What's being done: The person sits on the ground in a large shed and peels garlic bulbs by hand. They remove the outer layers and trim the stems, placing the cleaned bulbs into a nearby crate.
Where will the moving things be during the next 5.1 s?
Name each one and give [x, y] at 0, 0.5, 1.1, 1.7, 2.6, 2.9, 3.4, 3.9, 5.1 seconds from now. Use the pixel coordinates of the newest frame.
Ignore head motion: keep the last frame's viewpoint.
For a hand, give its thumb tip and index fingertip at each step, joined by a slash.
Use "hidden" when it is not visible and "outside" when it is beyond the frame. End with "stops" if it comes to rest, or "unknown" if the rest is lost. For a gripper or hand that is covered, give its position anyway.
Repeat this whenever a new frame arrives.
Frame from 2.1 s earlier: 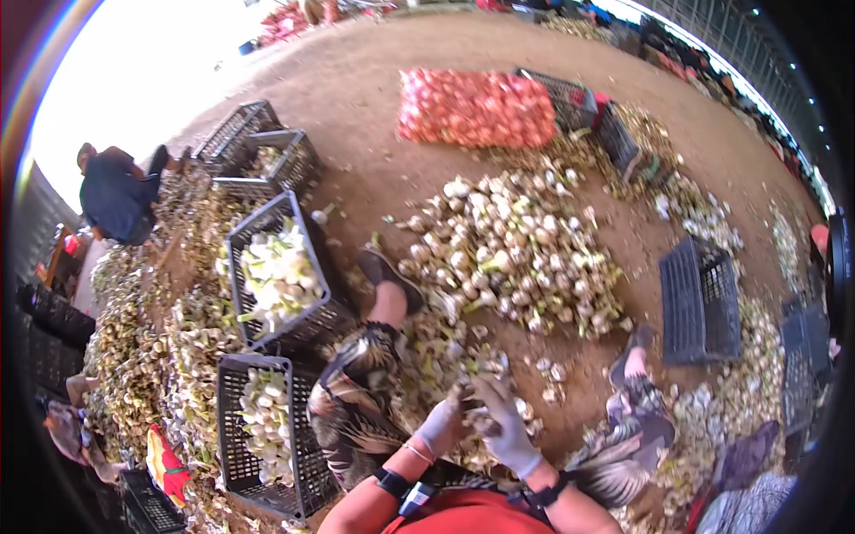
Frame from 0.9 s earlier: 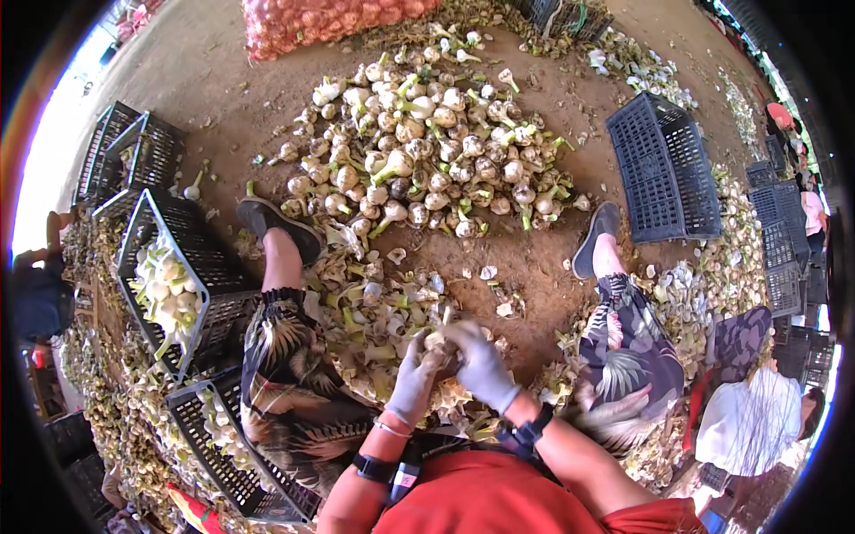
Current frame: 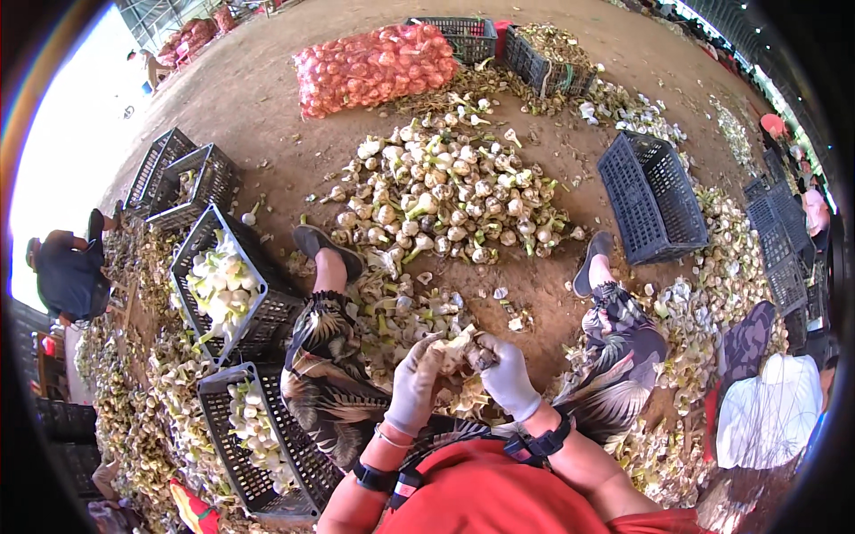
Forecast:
garlic bulb with stem: [450, 356] [441, 375] [457, 381] [469, 358] hidden hidden hidden hidden hidden
garlic bulb with stem: hidden hidden hidden hidden hidden [494, 279] [446, 334] [434, 350] [444, 373]
left hand: [435, 352]/[445, 339] [424, 350]/[459, 369] [435, 360]/[443, 364] [446, 384]/[427, 346] [447, 364]/[442, 354] [446, 354]/[437, 342] [449, 340]/[433, 314] [437, 363]/[431, 332] [422, 361]/[450, 363]
right hand: [471, 352]/[468, 348] [467, 373]/[455, 357] [472, 366]/[466, 356] [492, 337]/[480, 340] [499, 275]/[493, 252] [504, 269]/[498, 258] [478, 310]/[466, 313] [464, 345]/[463, 344] [476, 357]/[474, 356]

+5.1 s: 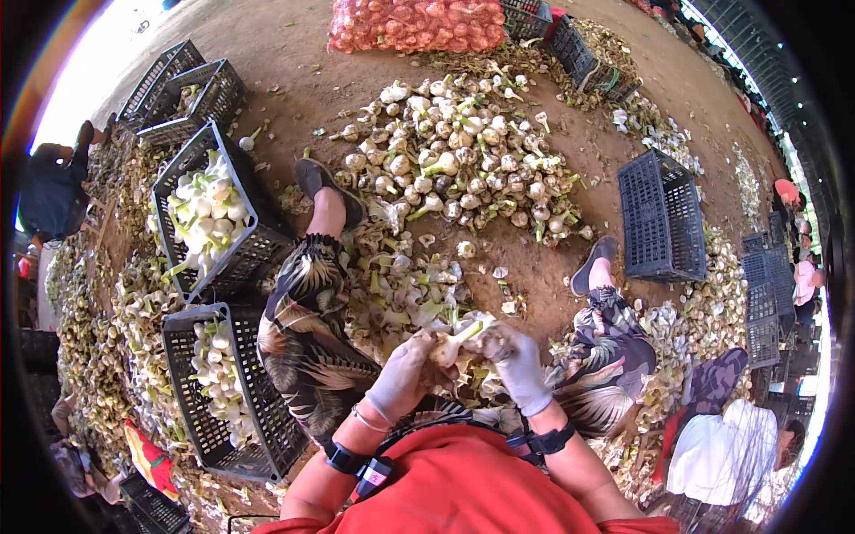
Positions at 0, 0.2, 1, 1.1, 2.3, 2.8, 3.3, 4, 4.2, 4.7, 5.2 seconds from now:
garlic bulb with stem: [445, 350] [440, 346] [447, 352] [448, 354] [454, 359] [450, 339] [444, 337] [446, 368] [462, 361] [460, 337] [462, 346]
left hand: [427, 334]/[452, 340] [435, 334]/[446, 324] [438, 346]/[447, 332] [437, 343]/[447, 329] [459, 370]/[447, 353] [461, 346]/[451, 314] [441, 337]/[441, 318] [435, 345]/[458, 354] [430, 348]/[436, 348] [445, 352]/[447, 336] [432, 358]/[441, 348]
right hand: [481, 339]/[477, 337] [462, 342]/[461, 332] [474, 339]/[464, 339] [485, 330]/[467, 330] [460, 356]/[453, 334] [478, 325]/[471, 324] [466, 337]/[458, 327] [475, 369]/[469, 340] [481, 351]/[476, 343] [479, 358]/[472, 341] [485, 340]/[479, 334]

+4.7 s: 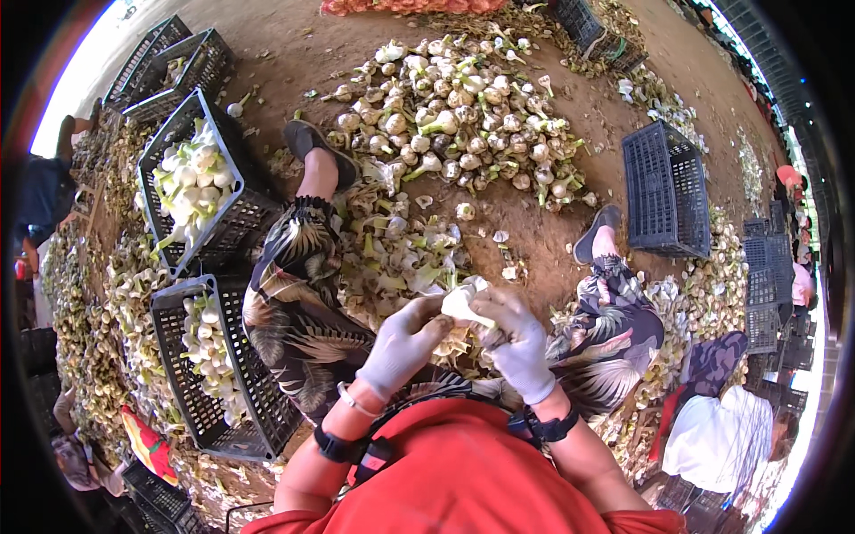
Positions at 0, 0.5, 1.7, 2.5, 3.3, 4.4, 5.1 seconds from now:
garlic bulb with stem: [461, 303] [463, 314] [459, 323] [461, 316] [462, 335] [444, 319] [465, 304]
left hand: [445, 320]/[446, 302] [431, 326]/[440, 315] [458, 337]/[461, 330] [450, 333]/[448, 339] [417, 322]/[424, 321] [410, 327]/[423, 315] [401, 317]/[409, 311]
right hand: [481, 326]/[474, 308] [489, 307]/[482, 300] [470, 329]/[479, 321] [485, 316]/[483, 315] [491, 333]/[481, 309] [465, 333]/[456, 315] [485, 292]/[473, 285]

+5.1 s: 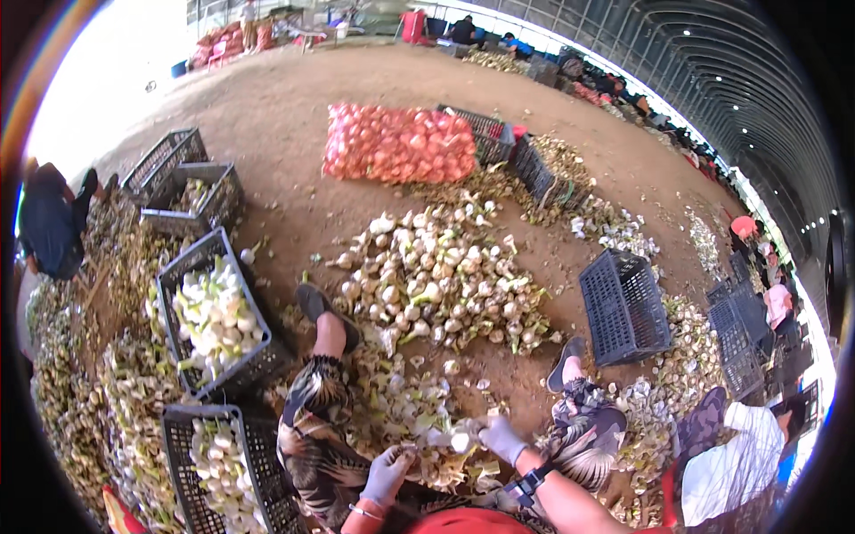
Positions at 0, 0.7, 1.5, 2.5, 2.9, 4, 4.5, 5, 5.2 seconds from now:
garlic bulb with stem: [452, 367] [452, 367] [456, 375] [445, 426] [455, 462] [381, 415] hidden hidden hidden
garlic bulb with thick green stem: [518, 329] [518, 329] [518, 329] [518, 329] [518, 329] [518, 329] [518, 329] [484, 369] [480, 395]
left hand: [409, 453]/[415, 449] [433, 457]/[420, 431] [428, 440]/[423, 426] [447, 433]/[439, 413] [443, 436]/[466, 458] [381, 425]/[374, 400] [388, 423]/[392, 408] [467, 413]/[452, 384] [479, 422]/[467, 392]
right hand: [477, 429]/[466, 425] [466, 430]/[455, 417] [455, 375]/[453, 365] [460, 424]/[451, 413] [460, 437]/[447, 424] [520, 376]/[503, 387] [515, 369]/[519, 371] [498, 388]/[494, 378] [495, 406]/[488, 397]

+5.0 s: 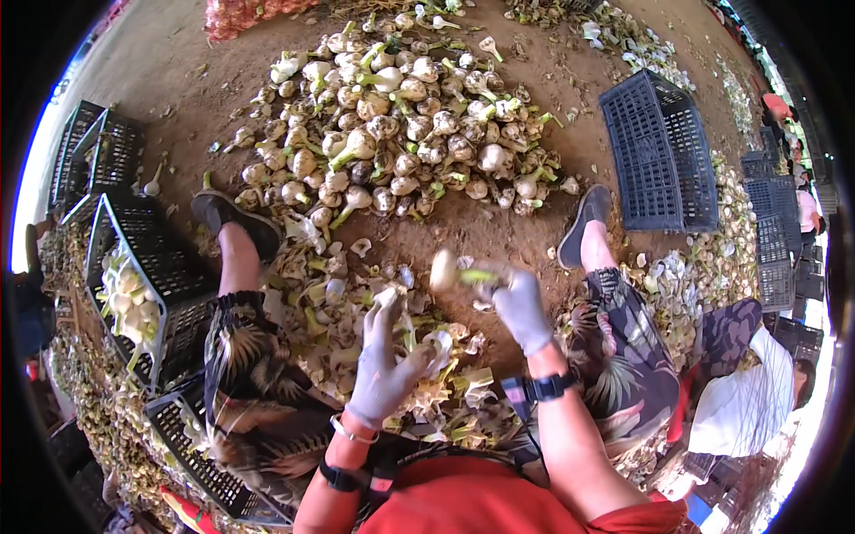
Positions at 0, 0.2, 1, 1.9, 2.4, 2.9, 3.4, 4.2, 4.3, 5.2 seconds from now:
garlic bulb with thick green stem: [445, 272] [421, 364] [380, 447] [461, 386] [427, 404] hidden hidden hidden hidden hidden
garlic bulb with stem: hidden hidden [432, 293] [432, 293] [432, 293] [432, 293] [432, 293] [391, 393] [383, 397] [398, 424]
left hand: [422, 352]/[397, 303] [439, 372]/[417, 321] [356, 402]/[402, 406] [379, 460]/[373, 445] [356, 404]/[344, 388] [132, 377]/[144, 347] [377, 366]/[380, 354] [404, 406]/[375, 371] [395, 412]/[380, 375] [378, 393]/[408, 386]
right hand: [478, 284]/[471, 268] [465, 341]/[454, 323] [429, 407]/[418, 396] [501, 337]/[488, 344] [482, 361]/[468, 363] [505, 278]/[498, 292] [449, 299]/[450, 288] [420, 371]/[421, 366] [425, 383]/[421, 379] [422, 414]/[416, 391]

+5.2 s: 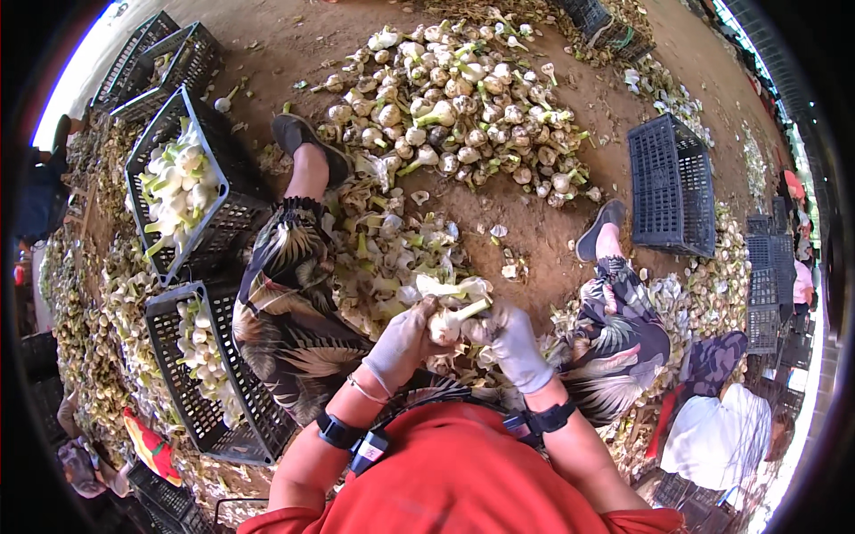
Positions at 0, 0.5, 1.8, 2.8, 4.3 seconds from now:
garlic bulb with stem: [445, 327] [497, 292] [474, 315] [457, 316] hidden
left hand: [430, 298]/[454, 302] [339, 309]/[342, 306] [474, 377]/[464, 369] [445, 341]/[438, 299] [447, 295]/[444, 276]
right hand: [467, 323]/[463, 304] [525, 282]/[515, 281] [500, 294]/[482, 286] [482, 307]/[476, 296] [557, 215]/[552, 209]

